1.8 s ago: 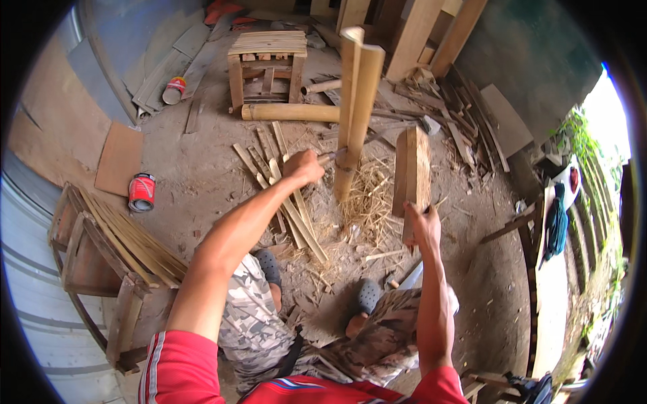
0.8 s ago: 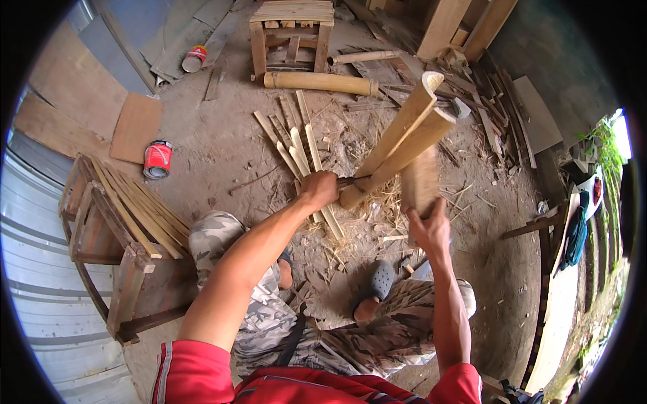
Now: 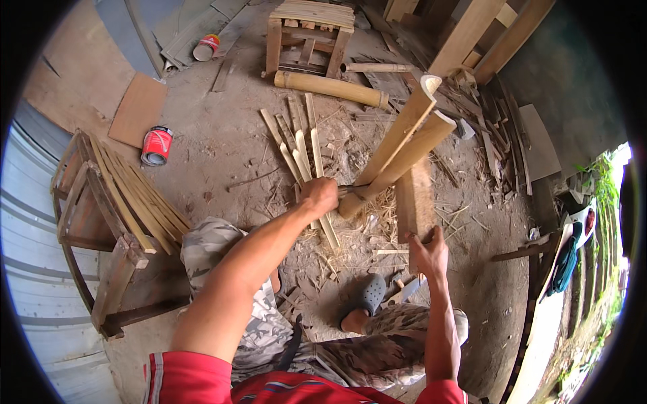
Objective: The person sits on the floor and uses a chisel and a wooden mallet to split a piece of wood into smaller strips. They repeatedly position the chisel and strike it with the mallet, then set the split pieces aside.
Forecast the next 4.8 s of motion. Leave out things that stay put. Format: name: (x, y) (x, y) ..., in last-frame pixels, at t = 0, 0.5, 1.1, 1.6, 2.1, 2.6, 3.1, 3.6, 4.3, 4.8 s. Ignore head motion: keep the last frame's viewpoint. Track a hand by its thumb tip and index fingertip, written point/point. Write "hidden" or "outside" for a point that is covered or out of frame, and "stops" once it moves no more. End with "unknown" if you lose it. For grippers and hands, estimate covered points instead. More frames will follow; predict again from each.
long knife with wooden handle: (349, 188) (354, 194) (358, 199) (353, 194) (349, 191) (340, 185) (353, 196) (353, 193) (361, 204) (361, 204)
wooden block mallet: (414, 202) (408, 212) (406, 216) (466, 193) (462, 164) (404, 190) (395, 211) (477, 168) (463, 194) (469, 189)
wide curved bamboo half: (394, 139) (408, 149) (416, 156) (401, 144) (384, 136) (372, 129) (403, 145) (404, 145) (422, 160) (422, 163)
narrow bamboo strip: (404, 160) (416, 174) (424, 182) (411, 167) (393, 160) (381, 148) (413, 170) (414, 169) (432, 186) (433, 187)
left hand: (331, 196)/(326, 199) (336, 200)/(333, 201) (343, 204)/(340, 209) (329, 203)/(327, 204) (323, 196)/(319, 200) (318, 194)/(316, 196) (333, 199)/(330, 202) (334, 199)/(330, 204) (338, 205)/(334, 207) (341, 208)/(338, 209)
right hand: (412, 236)/(429, 234) (406, 236)/(425, 231) (405, 244)/(425, 239) (423, 232)/(443, 223) (437, 213)/(455, 207) (401, 220)/(418, 219) (395, 233)/(416, 227) (440, 217)/(463, 209) (422, 228)/(442, 222) (439, 230)/(455, 228)

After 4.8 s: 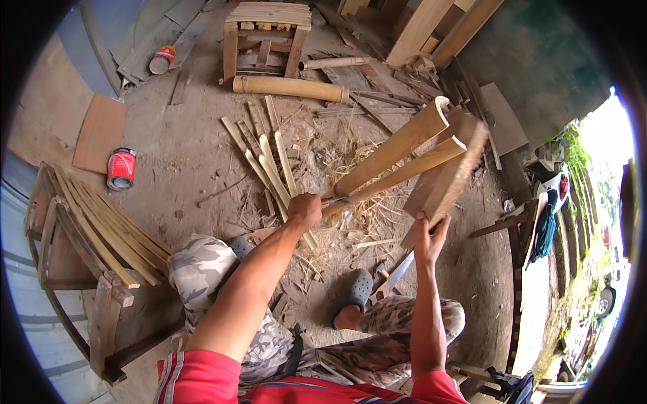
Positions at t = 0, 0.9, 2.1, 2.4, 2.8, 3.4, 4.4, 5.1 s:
long knife with wooden handle: (335, 201) (335, 201) (335, 211) (340, 215) (345, 210) (329, 212) (324, 214) (351, 174)
wooden block mallet: (446, 174) (383, 224) (385, 250) (387, 243) stops
wide curved bamboo half: (390, 151) (394, 156) (385, 154) (376, 150) (375, 146) (338, 145) (301, 139) (309, 129)
narrow bamboo strip: (404, 174) (411, 182) (410, 177) (405, 163) (405, 160) (358, 149) (325, 128) (384, 220)
left hand: (315, 207)/(311, 210) (318, 213)/(315, 212) (328, 225)/(317, 217) (344, 228)/(339, 233) (353, 176)/(333, 159) (322, 96)/(335, 96) (278, 86)/(290, 80) (285, 83)/(295, 78)
right hand: (418, 216)/(433, 212) (371, 246)/(389, 242) (367, 255)/(385, 256) (342, 218)/(342, 225) (336, 220)/(342, 222) (319, 231)/(324, 226) (329, 235)/(333, 229) (338, 210)/(342, 210)

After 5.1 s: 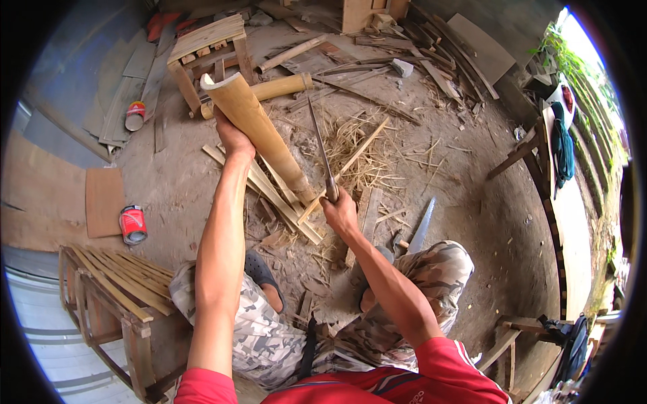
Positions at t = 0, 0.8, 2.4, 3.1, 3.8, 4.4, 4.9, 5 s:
long knife with wooden handle: (325, 159) (319, 159) (349, 153) (329, 154) (305, 196) (304, 199) (303, 183) (303, 181)
wide curved bamboo half: (261, 134) (247, 147) (278, 161) (306, 199) (319, 214) (314, 213) (308, 201) (308, 200)
left hand: (219, 104)/(229, 94) (204, 118)/(215, 108) (214, 146)/(256, 146) (275, 194)/(280, 187) (280, 211)/(302, 205) (263, 211)/(299, 207) (241, 183)/(261, 169) (235, 181)/(253, 166)
right hand: (322, 199)/(329, 197) (320, 210)/(325, 206) (353, 197)/(363, 204) (344, 255)/(351, 233) (339, 287)/(346, 239) (335, 288)/(338, 241) (334, 273)/(335, 229) (333, 272)/(334, 228)

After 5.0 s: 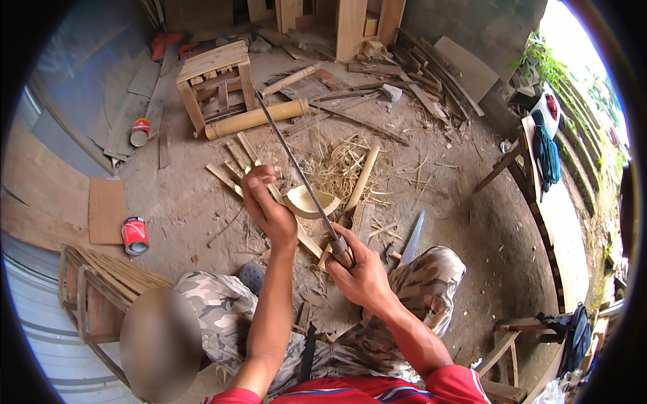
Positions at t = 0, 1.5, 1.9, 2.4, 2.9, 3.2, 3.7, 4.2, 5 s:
long knife with wooden handle: (306, 184) (310, 141) (310, 145) (314, 165) (312, 167) (314, 178) (299, 173) (295, 156) (314, 151)
wide curved bamboo half: (309, 202) (291, 165) (293, 169) (288, 169) (289, 171) (289, 169) (284, 174) (281, 165) (291, 161)
left hand: (250, 181)/(265, 170) (245, 103)/(245, 94) (264, 131)/(276, 158) (256, 127)/(271, 152) (260, 129)/(273, 145) (288, 47)/(278, 8) (346, 121)/(368, 74) (337, 100)/(361, 60) (347, 101)/(363, 69)
right hand: (332, 261)/(332, 224) (328, 203)/(322, 172) (328, 218)/(328, 179) (337, 239)/(336, 203) (336, 240)/(334, 207) (331, 237)/(326, 208) (319, 230)/(316, 204) (314, 211)/(313, 187) (326, 197)/(328, 184)

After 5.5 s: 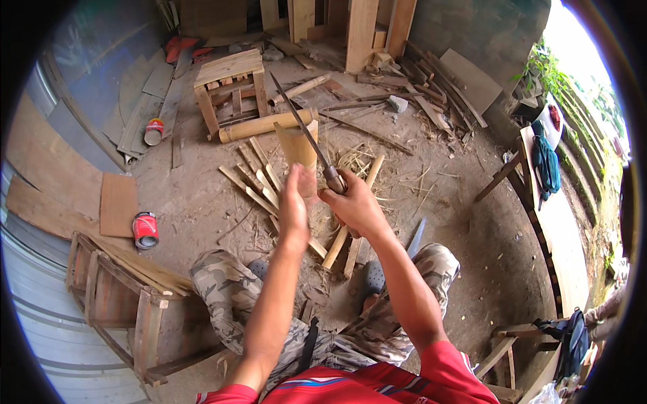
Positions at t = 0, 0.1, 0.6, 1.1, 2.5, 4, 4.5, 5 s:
long knife with wooden handle: (315, 147) (308, 145) (294, 145) (270, 150) (293, 143) stops
wooden block mallet: (355, 252) (355, 252) (355, 252) (355, 252) (373, 113) (326, 13) (322, 9) (320, 36)
wide curved bamboo half: (299, 151) (297, 155) (294, 142) (280, 147) (286, 146) (290, 136) (290, 133) (297, 136)
left hand: (291, 166)/(299, 165) (307, 185)/(322, 178) (296, 168)/(316, 167) (270, 178)/(295, 180) (294, 174)/(316, 184) (287, 165)/(310, 183) stops
right hand: (325, 190)/(333, 179) (321, 184)/(331, 180) (343, 159)/(337, 157) (333, 275)/(341, 278) (383, 161)/(385, 157) (390, 93)/(406, 63) (391, 88)/(398, 62) (380, 108)/(390, 91)

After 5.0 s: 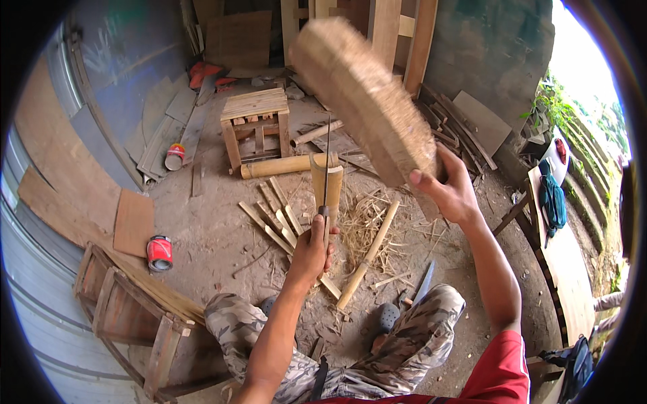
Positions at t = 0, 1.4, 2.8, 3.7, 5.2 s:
wooden block mallet: (366, 109) (363, 177) (368, 134) (385, 174) (400, 123)
wide curved bamboo half: (327, 187) (333, 206) (327, 198) (336, 197) (338, 197)
left hand: (317, 214)/(338, 236) (314, 197)/(316, 225) (302, 193)/(289, 213) (312, 193)/(298, 209) (297, 216)/(289, 217)
right hand: (409, 174)/(414, 153) (399, 223)/(419, 221) (426, 209)/(439, 179) (427, 230)/(434, 220) (421, 186)/(432, 170)

